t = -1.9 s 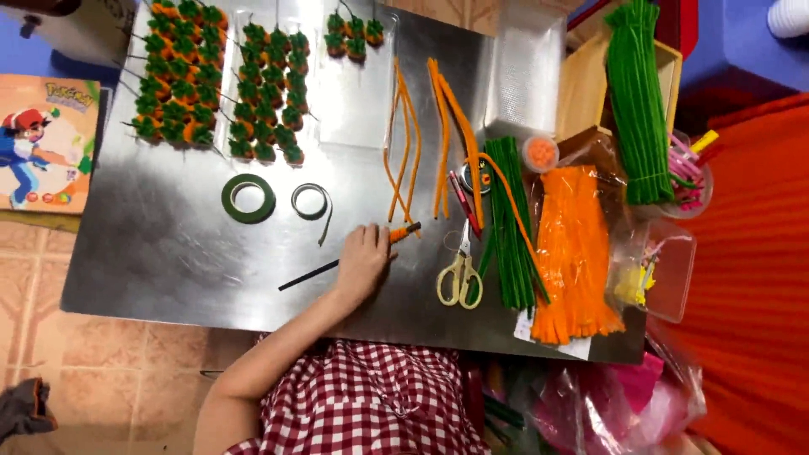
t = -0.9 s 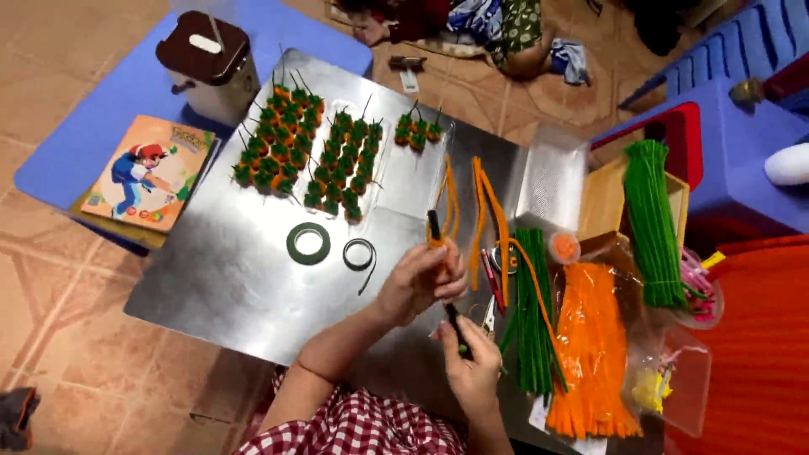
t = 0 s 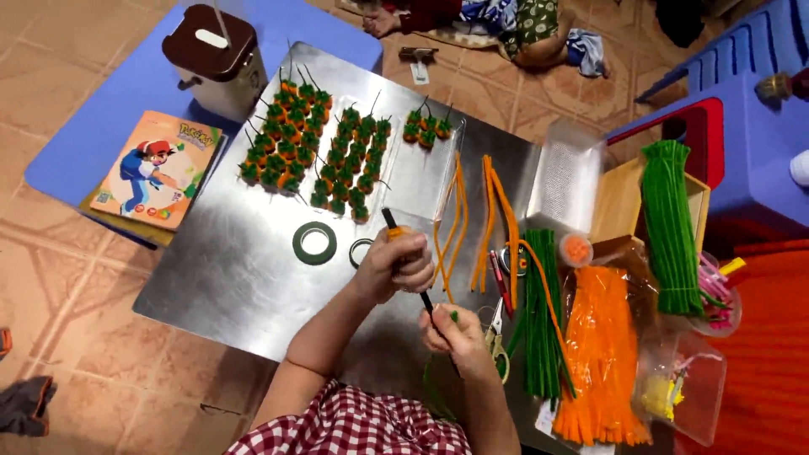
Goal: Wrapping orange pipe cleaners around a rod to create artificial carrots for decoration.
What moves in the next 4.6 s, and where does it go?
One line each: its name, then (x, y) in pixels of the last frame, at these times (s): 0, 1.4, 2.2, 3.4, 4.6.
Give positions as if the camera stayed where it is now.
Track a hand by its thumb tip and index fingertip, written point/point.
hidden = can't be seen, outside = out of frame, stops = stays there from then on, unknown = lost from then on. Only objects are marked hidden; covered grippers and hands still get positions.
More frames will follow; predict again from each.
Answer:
black rod wrapped with orange pipe cleaner: (417, 278) (408, 281) (401, 283) (400, 281) (395, 309)
green pipe cleaner: (431, 377) (427, 373) (498, 356) (491, 347) (449, 423)
left hand: (423, 238)/(397, 261) (382, 204)/(383, 254) (373, 209)/(368, 253) (375, 201)/(366, 243) (377, 228)/(358, 263)
right hand: (435, 311)/(422, 330) (424, 309)/(418, 328) (425, 321)/(428, 309) (426, 331)/(423, 315) (432, 365)/(422, 387)

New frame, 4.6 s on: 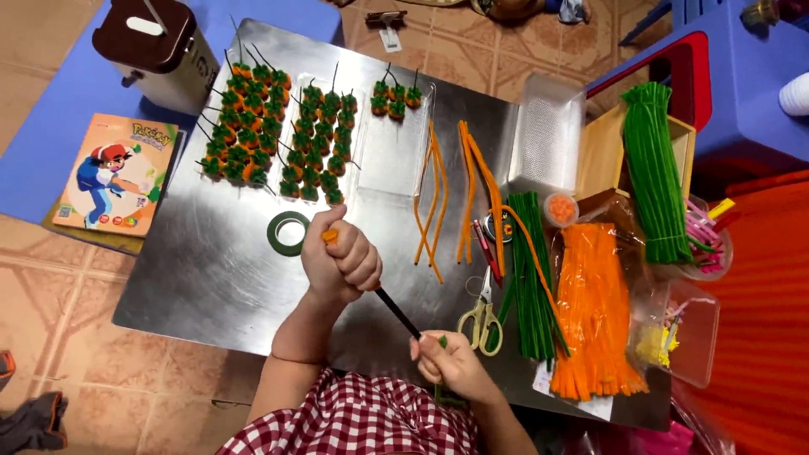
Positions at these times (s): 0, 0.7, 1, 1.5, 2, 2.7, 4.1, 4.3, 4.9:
black rod wrapped with orange pipe cleaner: (377, 289) (354, 329) (383, 289) (400, 288) (406, 290) (388, 301) (428, 301) (427, 299) (435, 306)
green pipe cleaner: (442, 394) (430, 372) (486, 338) (483, 353) (481, 331) (432, 400) (500, 337) (502, 337) (493, 339)
left hand: (343, 209)/(328, 248) (316, 252)/(295, 304) (314, 216)/(330, 265) (339, 208)/(373, 268) (362, 206)/(373, 267) (331, 225)/(355, 268) (404, 266)/(413, 272) (401, 267)/(400, 282) (390, 248)/(434, 268)
right hand: (420, 340)/(413, 362) (409, 366)/(408, 391) (419, 328)/(422, 311) (413, 324)/(424, 307) (418, 320)/(422, 302) (416, 337)/(406, 358) (440, 334)/(453, 325) (440, 336)/(454, 326) (441, 342)/(450, 326)

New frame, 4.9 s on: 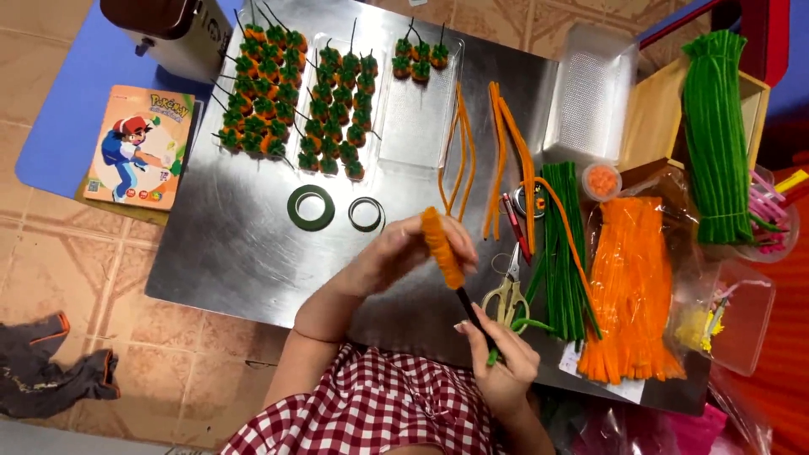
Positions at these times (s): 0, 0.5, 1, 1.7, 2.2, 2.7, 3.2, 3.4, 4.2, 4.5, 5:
black rod wrapped with orange pipe cleaner: (460, 291) (436, 279) (479, 285) (471, 287) (469, 288) (465, 294) (483, 291) (481, 291) (467, 289) (457, 301) (473, 282)
green pipe cleaner: (521, 324) (503, 322) (528, 317) (542, 341) (533, 327) (520, 327) (537, 324) (538, 325) (522, 322) (505, 361) (534, 343)
left hand: (412, 233)/(460, 253) (387, 182)/(408, 241) (453, 241)/(480, 230) (452, 249)/(464, 243) (444, 256)/(448, 269) (444, 260)/(440, 288) (459, 256)/(479, 265) (458, 259)/(487, 247) (451, 248)/(472, 263) (451, 287)/(478, 292) (470, 260)/(480, 256)
right hand: (466, 325)/(475, 309) (449, 321)/(451, 305) (477, 319)/(490, 315) (478, 319)/(490, 322) (471, 325)/(486, 323) (467, 335)/(479, 328) (477, 322)/(494, 325) (477, 323)/(495, 326) (466, 324)/(480, 318) (470, 347)/(463, 334) (475, 322)/(496, 315)

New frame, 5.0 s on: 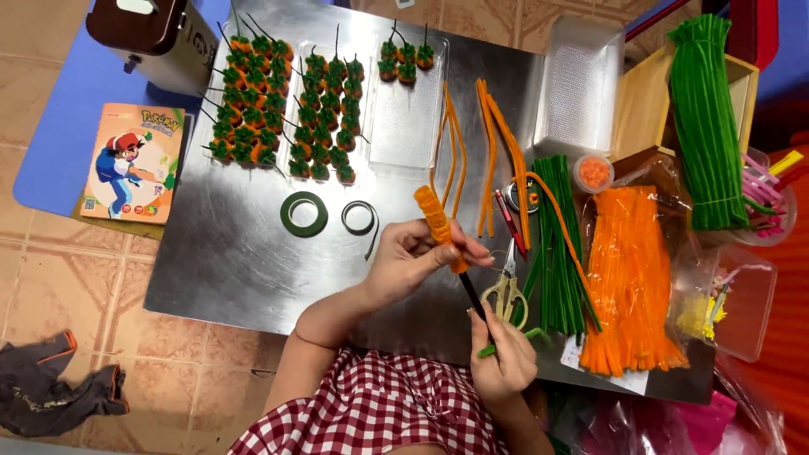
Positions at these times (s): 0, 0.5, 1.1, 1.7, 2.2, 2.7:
black rod wrapped with orange pipe cleaner: (463, 274) (435, 288) (412, 274) (411, 269) stops
green pipe cleaner: (528, 334) (485, 338) (487, 325) (467, 337) (487, 343) (508, 318)
left hand: (456, 252)/(466, 247) (401, 229)/(405, 254) (399, 217)/(375, 242) (396, 202)/(374, 230) (393, 197)/(374, 229) (395, 194)/(374, 224)
right hand: (469, 315)/(489, 307) (457, 328)/(438, 335) (440, 318)/(448, 309) (444, 322)/(440, 307) (448, 312)/(455, 300) (449, 320)/(449, 308)

